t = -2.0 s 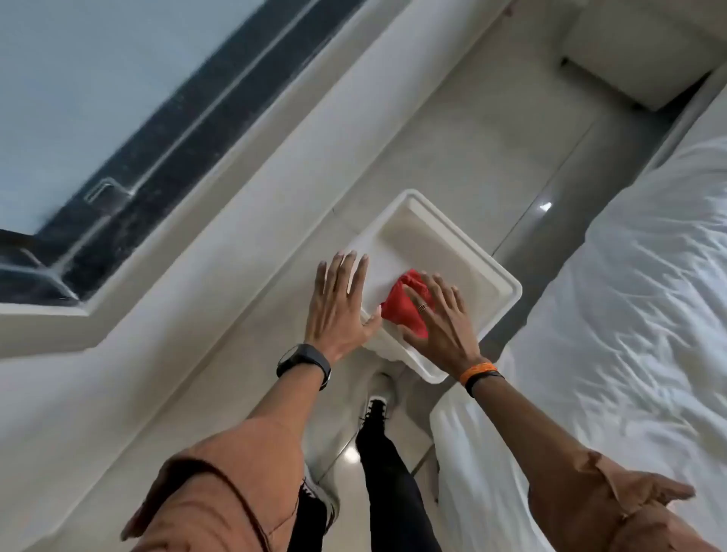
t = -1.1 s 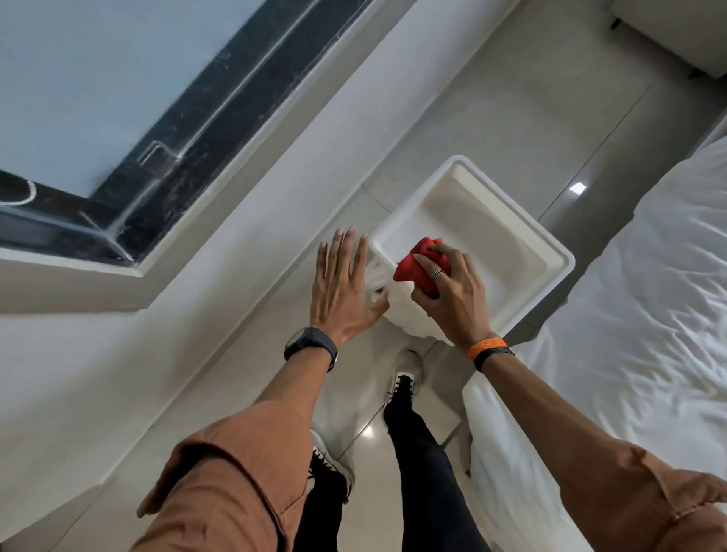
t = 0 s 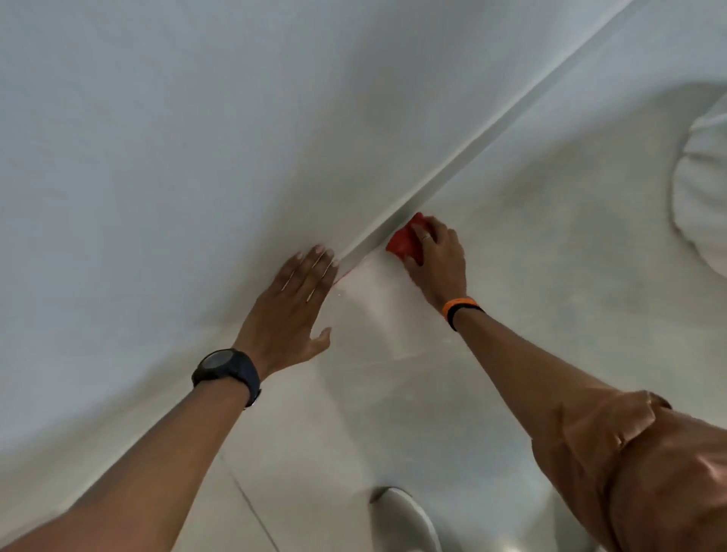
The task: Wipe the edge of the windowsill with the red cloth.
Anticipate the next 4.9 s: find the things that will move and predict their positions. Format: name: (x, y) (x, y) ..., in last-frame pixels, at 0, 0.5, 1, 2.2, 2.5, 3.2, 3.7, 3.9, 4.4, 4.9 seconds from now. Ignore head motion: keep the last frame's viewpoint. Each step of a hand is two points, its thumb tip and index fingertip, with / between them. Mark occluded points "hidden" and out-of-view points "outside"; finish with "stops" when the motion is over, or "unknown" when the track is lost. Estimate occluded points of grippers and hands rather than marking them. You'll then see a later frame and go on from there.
red cloth: (409, 239) (383, 256) (350, 294) (346, 286) (378, 267) (365, 267) (344, 285) (363, 267) (372, 254) (311, 311)
left hand: (328, 321)/(326, 257) (289, 326)/(302, 276) (311, 318)/(325, 267) (313, 313)/(329, 264) (308, 314)/(327, 266) (294, 316)/(315, 270) (289, 320)/(314, 276) (288, 318)/(313, 275) (308, 315)/(329, 262) (317, 320)/(329, 258)
right hand: (407, 260)/(418, 225) (374, 271)/(384, 244) (347, 302)/(353, 276) (336, 299)/(349, 280) (375, 265)/(387, 244) (357, 282)/(375, 256) (342, 295)/(354, 280) (353, 283)/(371, 259) (369, 267)/(381, 253) (309, 326)/(314, 320)

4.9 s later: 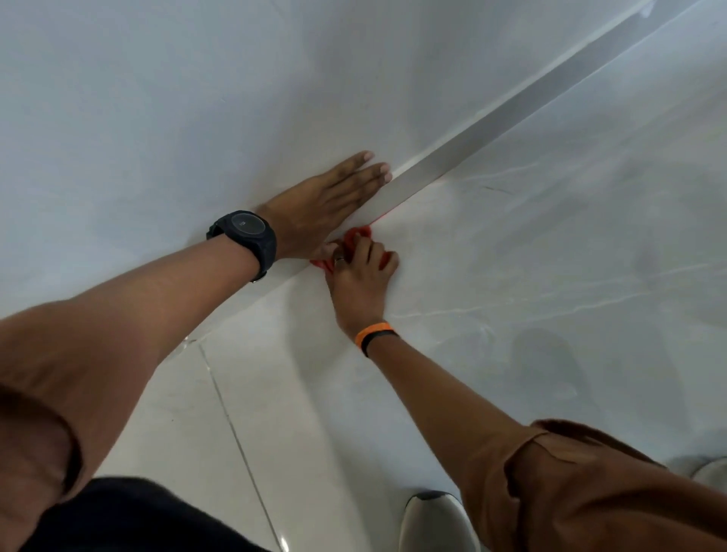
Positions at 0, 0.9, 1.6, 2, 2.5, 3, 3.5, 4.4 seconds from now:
red cloth: (344, 247) (325, 267) (301, 279) (431, 187) (407, 205) (383, 220) (298, 278) (346, 260)
left hand: (352, 247)/(381, 166) (314, 251)/(358, 186) (313, 260)/(353, 191) (308, 255)/(353, 188) (312, 255)/(358, 187) (313, 249)/(360, 187) (320, 226)/(371, 182) (306, 241)/(376, 177)
right hand: (340, 264)/(347, 258) (328, 288)/(330, 266) (301, 296)/(310, 282) (424, 206)/(438, 184) (400, 219)/(414, 207) (382, 225)/(398, 215) (306, 284)/(309, 281) (347, 274)/(351, 256)

